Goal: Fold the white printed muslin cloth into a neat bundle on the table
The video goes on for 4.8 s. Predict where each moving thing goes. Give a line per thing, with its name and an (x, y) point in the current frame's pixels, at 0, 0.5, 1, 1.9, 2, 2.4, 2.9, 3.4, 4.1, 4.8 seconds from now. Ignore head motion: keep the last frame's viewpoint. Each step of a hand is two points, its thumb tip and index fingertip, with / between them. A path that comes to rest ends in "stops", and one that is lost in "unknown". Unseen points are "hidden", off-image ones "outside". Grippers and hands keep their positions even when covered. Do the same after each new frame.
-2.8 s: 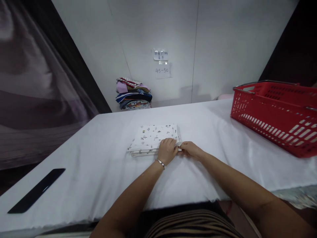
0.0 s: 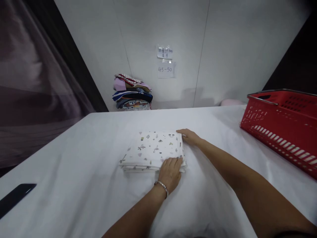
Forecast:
white printed muslin cloth: (155, 150) (154, 150) (155, 151) (158, 156) stops
left hand: (176, 172)/(182, 161) (178, 170)/(184, 165) (181, 169)/(185, 165) (125, 164)/(125, 159) (121, 167)/(118, 161) (124, 167)/(126, 168) (124, 167)/(127, 160) (127, 173)/(126, 158) (123, 173)/(125, 156) (123, 175)/(131, 166)
right hand: (182, 136)/(176, 132) (182, 135)/(177, 133) (167, 151)/(166, 140) (166, 161)/(165, 150) (163, 162)/(161, 151) (161, 177)/(154, 162) (161, 175)/(154, 163) (149, 173)/(145, 159) (138, 171)/(135, 163) (142, 144)/(143, 137)

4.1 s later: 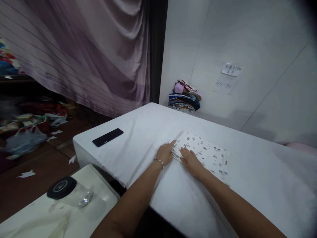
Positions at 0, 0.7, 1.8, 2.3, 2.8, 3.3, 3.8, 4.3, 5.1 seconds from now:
white printed muslin cloth: (202, 155) (200, 155) (192, 155) (196, 157) (197, 157) (199, 151) stops
left hand: (170, 153)/(175, 141) (170, 154)/(177, 152) (171, 155)/(178, 153) (172, 155)/(178, 153) (170, 156)/(177, 152) (170, 155)/(176, 151) (176, 153)/(179, 150) (176, 151)/(179, 151) (183, 161)/(189, 156)
right hand: (182, 158)/(179, 151) (187, 140)/(188, 134) unknown

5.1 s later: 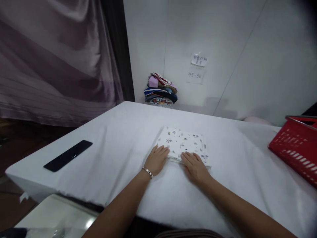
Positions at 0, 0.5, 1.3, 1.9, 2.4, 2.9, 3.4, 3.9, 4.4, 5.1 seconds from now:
white printed muslin cloth: (182, 145) (183, 146) (187, 148) (184, 148) (185, 147) (187, 147) (188, 146) (189, 146) (187, 146) (186, 145)
left hand: (167, 158)/(172, 152) (167, 150)/(169, 151) (166, 146)/(162, 145) (174, 146)/(169, 140) (175, 142)/(170, 136) (169, 155)/(171, 154) (176, 162)/(177, 159) stops
right hand: (186, 165)/(180, 156) (202, 169)/(197, 158) (206, 145)/(204, 138) (193, 149)/(193, 143) (193, 140)/(194, 134) (200, 161)/(194, 157) (201, 160)/(195, 156) (202, 166)/(197, 157) (208, 164)/(201, 157) (214, 163)/(204, 158)

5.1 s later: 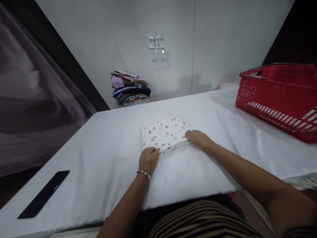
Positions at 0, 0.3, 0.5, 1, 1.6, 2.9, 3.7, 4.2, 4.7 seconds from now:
left hand: (159, 153)/(161, 150) (158, 152)/(159, 149) (157, 152)/(160, 151) (165, 153)/(162, 144) (162, 143)/(158, 138) (145, 154)/(146, 156) (150, 162)/(148, 161) (149, 161)/(148, 160) (147, 163)/(146, 161)
right hand: (192, 139)/(183, 138) (193, 141)/(184, 138) (189, 140)/(181, 135) (175, 149)/(171, 138) (175, 131)/(175, 125) (181, 146)/(175, 142) (151, 155)/(149, 155) stops

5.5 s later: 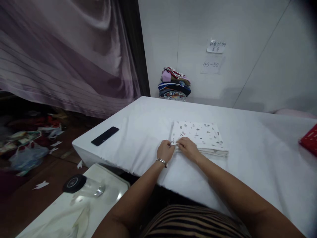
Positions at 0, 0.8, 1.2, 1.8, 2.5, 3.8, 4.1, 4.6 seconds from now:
white printed muslin cloth: (198, 138) (196, 136) (195, 135) (195, 136) (195, 136) (203, 134) (199, 146) (198, 149)
left hand: (172, 146)/(171, 146) (171, 147)/(174, 145) (170, 146)/(173, 145) (171, 148)/(176, 145) (170, 147)/(178, 146) (173, 108)/(172, 100) (178, 120)/(177, 119) (182, 124)/(179, 123)
right hand: (178, 144)/(176, 145) (187, 149)/(183, 145) (215, 152)/(210, 144) (223, 156)/(216, 148) (221, 152)/(211, 146) (250, 123)/(246, 106) (223, 126)/(219, 118) (215, 132)/(213, 129)

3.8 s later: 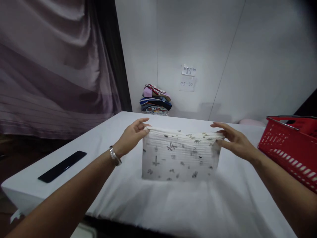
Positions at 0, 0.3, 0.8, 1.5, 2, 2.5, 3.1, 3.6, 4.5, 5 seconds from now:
white printed muslin cloth: (181, 154) (181, 164) (181, 167) (180, 167) (180, 166) (179, 167) (178, 164) stops
left hand: (149, 129)/(149, 120) (158, 137)/(159, 137) (163, 141)/(161, 140) (164, 142)/(162, 143) (164, 142)/(163, 142) (163, 141)/(163, 142) (175, 156)/(174, 147) (175, 155)/(175, 147) (173, 155)/(169, 145) (173, 155)/(169, 145)
right hand: (219, 139)/(214, 124) (201, 141)/(197, 133) (195, 147)/(194, 143) (197, 146)/(200, 147) (198, 143)/(201, 146) (198, 144)/(200, 147) (183, 154)/(184, 143) (188, 155)/(192, 146) (191, 149)/(194, 144) (185, 169)/(190, 158)

